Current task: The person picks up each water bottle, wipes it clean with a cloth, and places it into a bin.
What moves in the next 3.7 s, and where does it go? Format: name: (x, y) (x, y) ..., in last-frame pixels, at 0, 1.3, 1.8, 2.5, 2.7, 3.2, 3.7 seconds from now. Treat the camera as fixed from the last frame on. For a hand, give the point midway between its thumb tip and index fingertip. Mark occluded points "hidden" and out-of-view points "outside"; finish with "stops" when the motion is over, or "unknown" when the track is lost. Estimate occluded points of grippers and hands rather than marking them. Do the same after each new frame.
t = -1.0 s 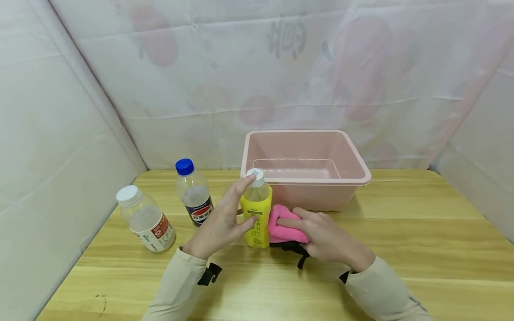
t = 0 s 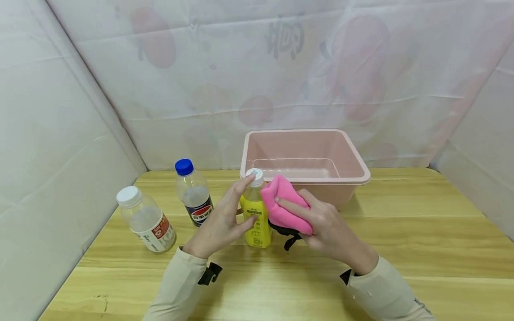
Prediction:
pink cloth with black trim: (287, 207) (287, 236) (291, 211) (293, 204) (293, 204) (312, 209) (323, 231)
left hand: (262, 198) (263, 197) (262, 198) (262, 198) (260, 200) (249, 199) (243, 209)
right hand: (302, 216) (298, 239) (304, 217) (307, 211) (309, 211) (319, 216) (332, 232)

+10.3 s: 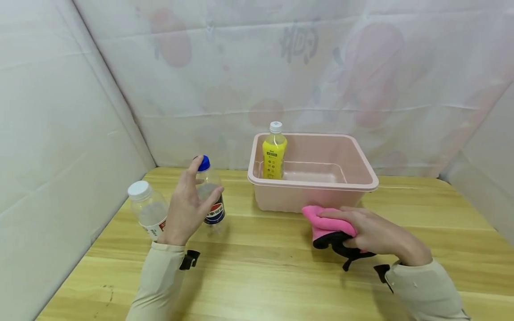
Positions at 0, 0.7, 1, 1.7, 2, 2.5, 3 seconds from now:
clear Pepsi bottle with blue cap: (211, 196) (223, 200) (225, 202) (234, 205) (244, 209) (262, 215) (268, 213)
pink cloth with black trim: (331, 228) (327, 227) (323, 231) (327, 226) (325, 225) (321, 216) (319, 190)
left hand: (219, 174) (229, 179) (234, 182) (244, 185) (256, 190) (273, 197) (278, 198)
right hand: (338, 231) (333, 229) (330, 234) (334, 228) (333, 228) (326, 220) (330, 195)

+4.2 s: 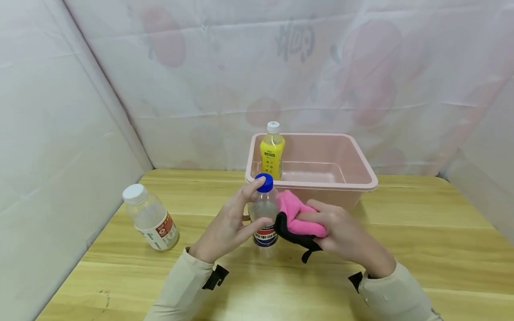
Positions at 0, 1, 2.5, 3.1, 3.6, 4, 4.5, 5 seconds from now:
pink cloth with black trim: (299, 219) (294, 240) (302, 208) (298, 229) (294, 244) (300, 224) (304, 204) (302, 205)
right hand: (314, 232) (313, 245) (310, 216) (308, 241) (310, 252) (307, 233) (307, 214) (304, 217)

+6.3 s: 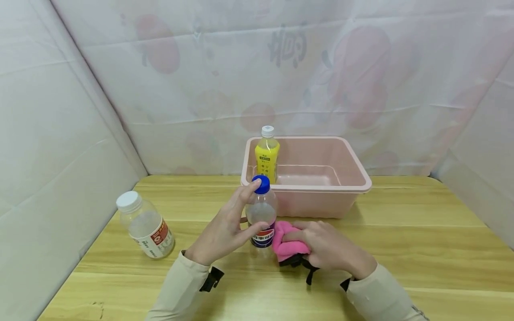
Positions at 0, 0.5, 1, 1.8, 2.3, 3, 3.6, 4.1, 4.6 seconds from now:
pink cloth with black trim: (291, 243) (299, 209) (298, 210) (289, 248) (291, 243) (299, 209) (299, 216) (290, 249) (295, 233)
right hand: (303, 250) (302, 219) (305, 219) (305, 255) (304, 251) (307, 216) (311, 225) (304, 255) (305, 243)

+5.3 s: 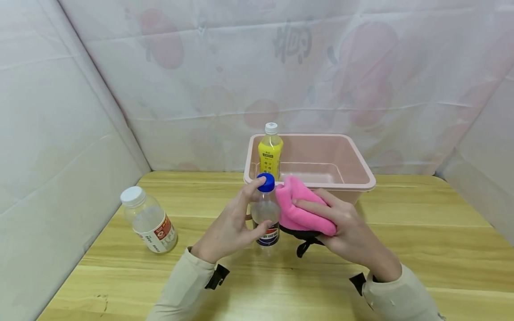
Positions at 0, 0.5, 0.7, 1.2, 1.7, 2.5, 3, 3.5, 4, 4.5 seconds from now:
pink cloth with black trim: (304, 210) (307, 205) (311, 202) (300, 203) (298, 209) (290, 250) (299, 222) (299, 204) (298, 222) (290, 244)
right hand: (313, 216) (316, 214) (318, 212) (307, 213) (305, 216) (310, 254) (313, 229) (309, 211) (309, 232) (309, 252)

